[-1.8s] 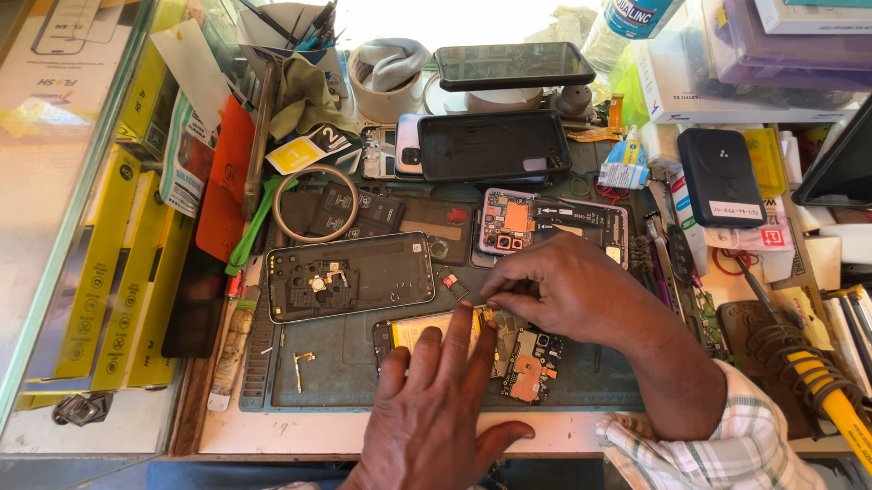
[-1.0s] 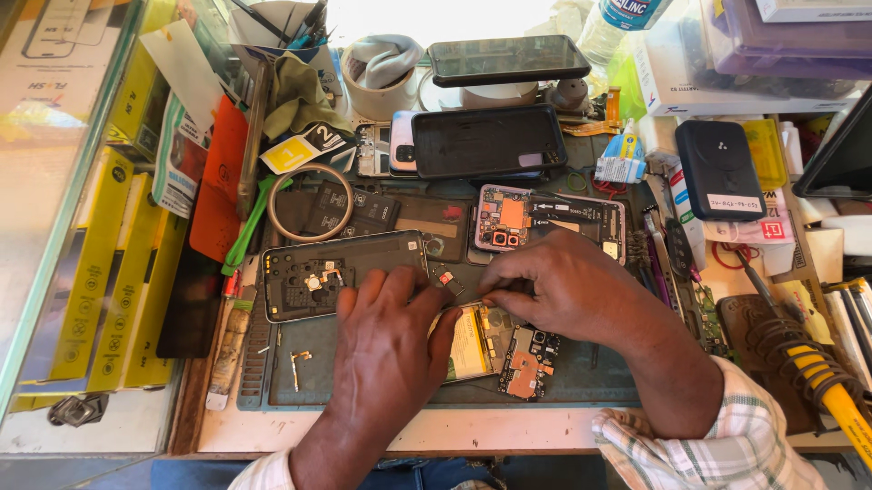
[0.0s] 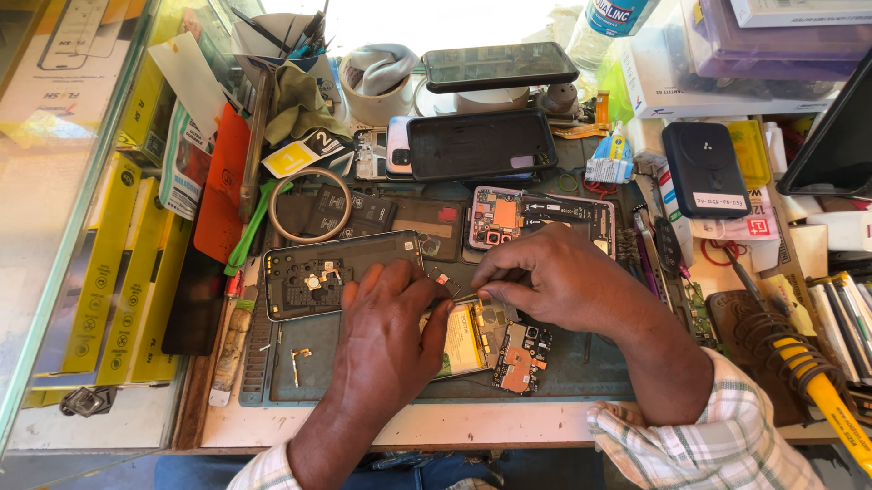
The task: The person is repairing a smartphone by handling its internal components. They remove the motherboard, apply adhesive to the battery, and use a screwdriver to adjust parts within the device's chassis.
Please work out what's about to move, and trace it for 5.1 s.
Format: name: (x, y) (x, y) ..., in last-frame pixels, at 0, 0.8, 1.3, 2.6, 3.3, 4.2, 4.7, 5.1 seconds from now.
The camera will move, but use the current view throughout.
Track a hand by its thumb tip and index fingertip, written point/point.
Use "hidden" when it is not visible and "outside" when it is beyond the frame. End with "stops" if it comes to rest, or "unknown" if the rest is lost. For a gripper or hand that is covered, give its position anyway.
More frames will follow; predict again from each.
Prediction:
right hand: (489, 297)/(483, 286) (500, 321)/(492, 310) (503, 325)/(495, 314) (504, 323)/(499, 314) (504, 325)/(496, 317) (690, 300)/(696, 280) (716, 312)/(708, 297) (693, 341)/(686, 318)

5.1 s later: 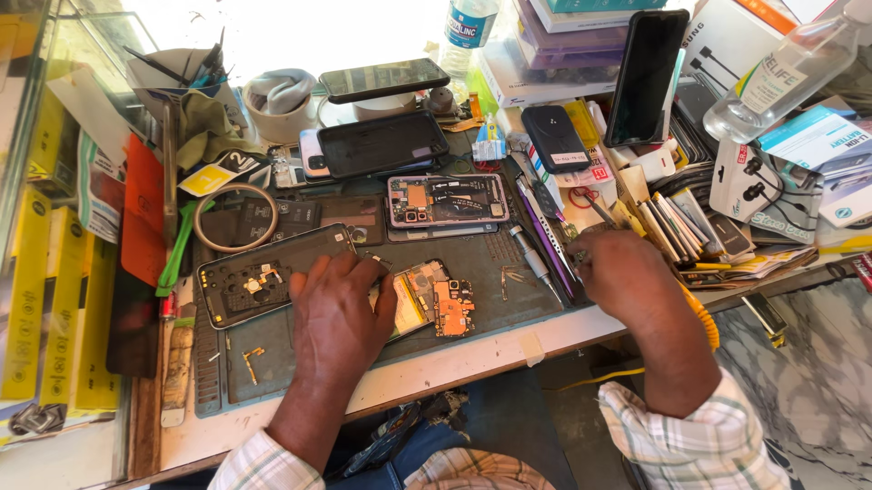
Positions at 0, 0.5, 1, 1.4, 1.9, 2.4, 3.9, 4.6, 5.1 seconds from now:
thin metal scalpel tool: hidden hidden (605, 240) (571, 184) (520, 211) (500, 241) (495, 242) (492, 238) (491, 236)
right hand: (583, 268)/(575, 252) (564, 259)/(575, 253) (603, 224)/(594, 206) (582, 190)/(577, 178) (490, 213)/(485, 206) (462, 259)/(454, 256) (454, 261)/(448, 259) (450, 254)/(448, 257) (453, 252)/(447, 256)

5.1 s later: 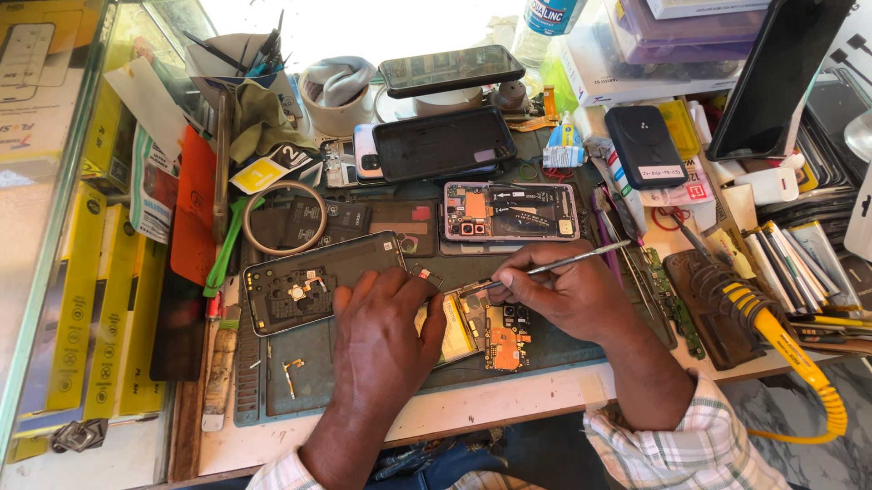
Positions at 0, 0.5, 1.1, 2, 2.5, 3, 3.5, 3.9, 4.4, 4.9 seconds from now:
thin metal scalpel tool: (553, 264) (555, 267) (552, 272) (550, 260) (547, 260) (550, 264) (579, 250) (564, 291) (573, 298) (572, 303)
right hand: (508, 278)/(501, 280) (505, 284)/(500, 283) (504, 290)/(499, 284) (507, 276)/(499, 280) (503, 282)/(497, 282) (503, 278)/(498, 282) (536, 246)/(519, 247) (508, 273)/(490, 248) (512, 307)/(505, 297) (509, 312)/(499, 300)

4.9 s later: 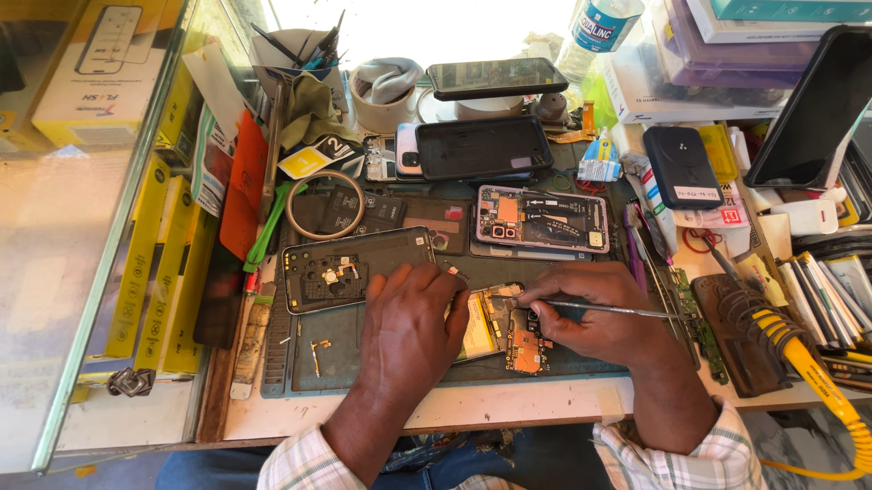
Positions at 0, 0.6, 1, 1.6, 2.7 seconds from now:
thin metal scalpel tool: (599, 308) (605, 305) (699, 253) (715, 257) (654, 170)
right hand: (535, 311)/(527, 299) (541, 305)/(533, 297) (647, 251)/(651, 265) (643, 282)/(665, 290) (629, 180)/(632, 167)

